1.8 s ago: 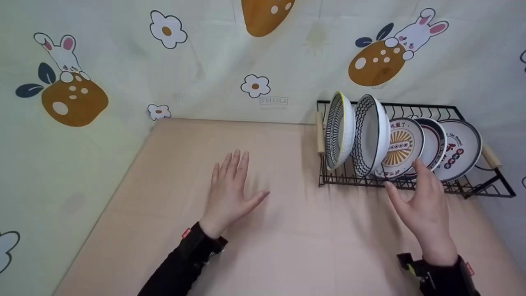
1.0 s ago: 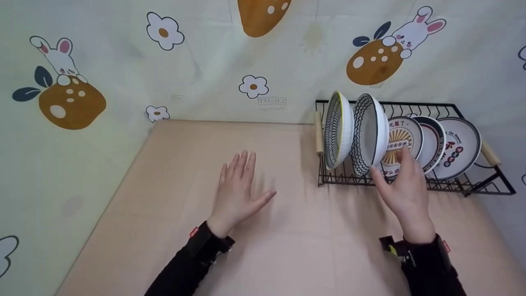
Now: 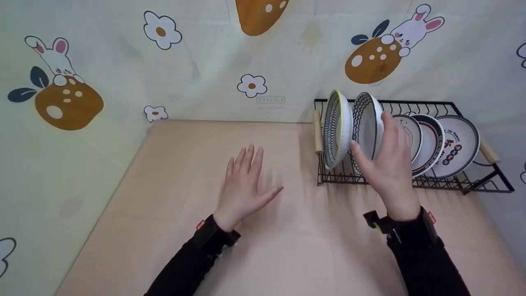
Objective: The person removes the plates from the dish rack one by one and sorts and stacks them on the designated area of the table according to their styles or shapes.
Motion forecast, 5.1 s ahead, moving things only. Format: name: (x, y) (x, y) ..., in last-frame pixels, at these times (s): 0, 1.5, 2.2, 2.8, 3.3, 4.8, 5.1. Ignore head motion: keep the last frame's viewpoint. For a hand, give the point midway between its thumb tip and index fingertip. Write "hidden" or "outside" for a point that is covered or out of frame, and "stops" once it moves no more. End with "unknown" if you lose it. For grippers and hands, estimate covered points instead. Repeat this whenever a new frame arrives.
yellow-rimmed blue striped plate: (337, 129) (337, 129) (337, 129) (337, 128) (339, 126) (334, 115) (328, 124)
left hand: (268, 170) (270, 165) (276, 168) (276, 171) (276, 172) (279, 138) (280, 138)
right hand: (365, 129) (343, 131) (347, 133) (347, 129) (350, 126) (369, 125) (363, 133)

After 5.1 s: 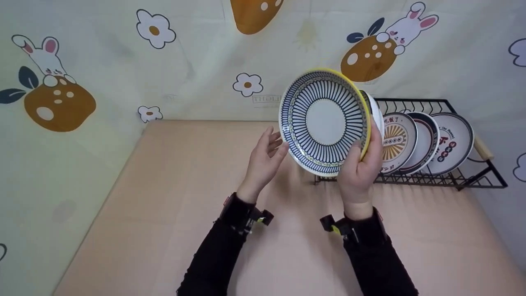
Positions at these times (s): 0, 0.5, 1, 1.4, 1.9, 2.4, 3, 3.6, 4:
yellow-rimmed blue striped plate: (325, 123) (318, 132) (316, 135) (311, 138) (296, 137) (282, 140) (257, 144) (239, 152) (230, 154)
left hand: (277, 137) (279, 143) (276, 151) (271, 153) (257, 152) (245, 155) (224, 160) (207, 168) (200, 173)
right hand: (360, 131) (357, 139) (357, 138) (349, 137) (349, 143) (358, 151) (369, 156) (373, 161) (375, 162)

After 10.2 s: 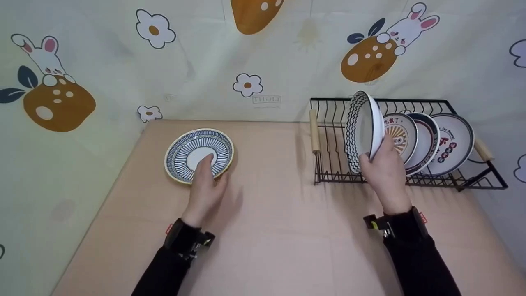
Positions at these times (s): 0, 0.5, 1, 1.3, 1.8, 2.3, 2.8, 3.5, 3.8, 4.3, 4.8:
white plate with black wavy border: (365, 132) (365, 132) (364, 132) (365, 132) (365, 131) (370, 130) (372, 123) (373, 121) (369, 122) (351, 130) (338, 134)
left hand: (216, 165) (228, 169) (237, 172) (243, 172) (247, 173) (255, 172) (266, 167) (277, 161) (282, 160) (285, 153) (281, 145)
right hand: (373, 146) (373, 149) (373, 149) (374, 151) (375, 150) (387, 146) (399, 141) (403, 138) (399, 139) (383, 143) (372, 145)

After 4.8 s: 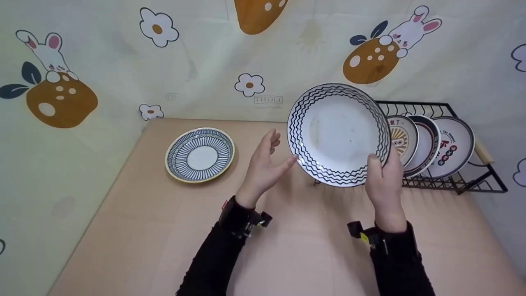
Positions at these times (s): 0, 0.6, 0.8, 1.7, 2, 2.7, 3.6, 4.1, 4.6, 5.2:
white plate with black wavy border: (339, 135) (331, 139) (328, 140) (322, 143) (320, 144) (293, 132) (264, 127) (249, 127) (238, 130) (224, 134)
left hand: (282, 145) (280, 143) (281, 144) (276, 149) (274, 149) (250, 144) (225, 137) (211, 139) (201, 141) (189, 147)
right hand: (373, 146) (365, 147) (363, 148) (355, 150) (353, 146) (359, 142) (364, 142) (367, 142) (371, 143) (378, 142)

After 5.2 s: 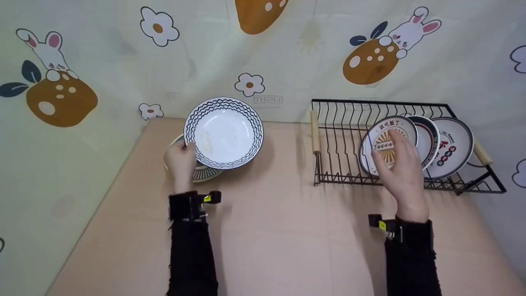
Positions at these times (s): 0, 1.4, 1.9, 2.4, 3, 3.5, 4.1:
white plate with black wavy border: (224, 133) (200, 147) (200, 149) stops
left hand: (188, 146) (167, 161) (167, 164) (166, 167) (167, 166) (164, 166) (157, 160)
right hand: (378, 142) (398, 142) (403, 142) (404, 142) (403, 144) (407, 143) (414, 136)

